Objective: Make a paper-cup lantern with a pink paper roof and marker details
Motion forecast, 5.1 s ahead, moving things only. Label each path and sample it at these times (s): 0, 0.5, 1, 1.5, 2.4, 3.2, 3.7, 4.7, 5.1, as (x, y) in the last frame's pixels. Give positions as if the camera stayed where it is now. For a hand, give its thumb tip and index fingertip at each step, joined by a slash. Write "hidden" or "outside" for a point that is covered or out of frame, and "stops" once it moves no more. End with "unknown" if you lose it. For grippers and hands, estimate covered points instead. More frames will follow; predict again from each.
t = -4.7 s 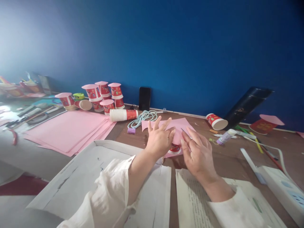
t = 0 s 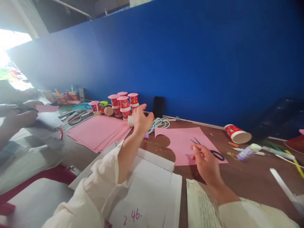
pink paper sheet with cutouts: (186, 143) (186, 143) (186, 143) (186, 143) (186, 143) (186, 143) (189, 140) (190, 148) (191, 147)
black-handled scissors: (210, 151) (210, 151) (210, 151) (210, 151) (210, 151) (228, 154) stops
left hand: (148, 113)/(144, 105) (175, 140)/(176, 139) (178, 140)/(180, 139) (169, 127)/(168, 125) (165, 140)/(165, 141) (171, 150)/(170, 149) (185, 151)/(186, 154) (159, 135)/(161, 135) (161, 136)/(162, 138)
right hand: (194, 147)/(192, 145) (208, 144)/(206, 147) (208, 145)/(206, 146) (225, 145)/(222, 144) (211, 156)/(212, 153) (233, 159)/(239, 156) (189, 160)/(184, 151) (194, 172)/(195, 175) (196, 170)/(194, 175)

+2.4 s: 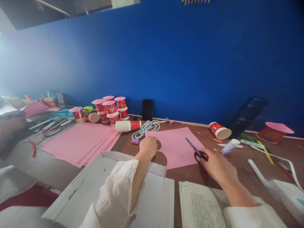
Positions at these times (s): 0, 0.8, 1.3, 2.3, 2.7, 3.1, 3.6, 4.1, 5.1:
black-handled scissors: (197, 151) (213, 152) stops
left hand: (156, 144)/(156, 145) (162, 154)/(161, 154) (175, 154)/(176, 157) (149, 140)/(151, 140) (151, 141)/(152, 143) (149, 146)/(150, 147) (152, 146)/(152, 146) (153, 145)/(152, 147) (150, 142)/(151, 144)
right hand: (199, 156)/(199, 153) (218, 156)/(222, 152) (179, 163)/(174, 153) (185, 174)/(186, 178) (186, 172)/(185, 178) (187, 163)/(189, 166) (192, 155)/(192, 158) (191, 155)/(191, 159) (190, 156)/(189, 158)

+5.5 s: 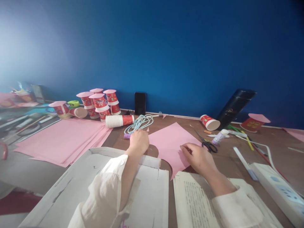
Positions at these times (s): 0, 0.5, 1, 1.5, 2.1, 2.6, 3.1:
left hand: (145, 136)/(146, 138) (144, 137)/(145, 138) (144, 137)/(145, 138) (145, 137)/(146, 138) (145, 135)/(145, 136) (134, 132)/(134, 129) (142, 129)/(138, 126)

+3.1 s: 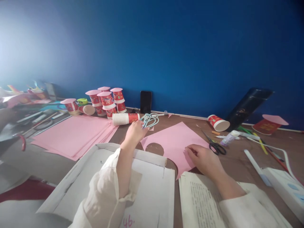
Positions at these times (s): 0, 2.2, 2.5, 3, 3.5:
red paper cup: hidden (72, 107) (179, 109) (198, 142) (192, 141)
left hand: (147, 128)/(143, 125) (75, 114)/(77, 114) (167, 130)/(168, 130) (198, 162)/(197, 158) (217, 185)/(201, 149)
right hand: (188, 149)/(186, 151) (185, 150)/(184, 149) (190, 141)/(186, 136) (208, 135)/(186, 137) (198, 140)/(183, 138)

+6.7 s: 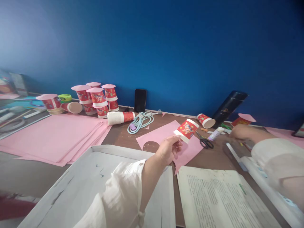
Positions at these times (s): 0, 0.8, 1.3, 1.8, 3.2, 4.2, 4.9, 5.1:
red paper cup: (187, 130) (180, 130) (170, 128) (175, 132) (175, 134) (176, 135) (182, 126) (169, 121)
white and blue marker: (236, 156) (245, 130) (195, 123) (198, 127) (197, 133) (188, 132) (201, 130) (207, 133)
left hand: (180, 135)/(180, 138) (180, 135)/(179, 137) (172, 136)/(173, 137) (179, 144)/(185, 144) (191, 144)/(185, 153) (166, 137)/(172, 131) (172, 130)/(173, 131) (165, 127)/(166, 127)

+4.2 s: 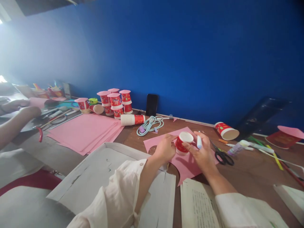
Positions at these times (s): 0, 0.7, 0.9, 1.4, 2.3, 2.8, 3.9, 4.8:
red paper cup: (183, 143) (189, 134) (176, 127) (192, 137) (177, 129) (179, 130) (180, 131) (180, 131)
white and blue marker: (199, 142) (213, 140) (220, 145) (209, 143) (201, 154) (198, 155) (198, 152) (199, 151)
left hand: (173, 144)/(181, 138) (179, 137)/(180, 139) (172, 133)/(174, 133) (193, 146)/(195, 148) (178, 138)/(180, 138) (181, 139)/(182, 138) (182, 141)/(183, 140) (182, 142)/(184, 140)
right hand: (184, 144)/(194, 133) (206, 138)/(209, 131) (211, 141)/(213, 132) (195, 139)/(203, 134) (189, 151)/(188, 143) (189, 151)/(185, 142) (188, 148)/(187, 141) (190, 148)/(188, 140)

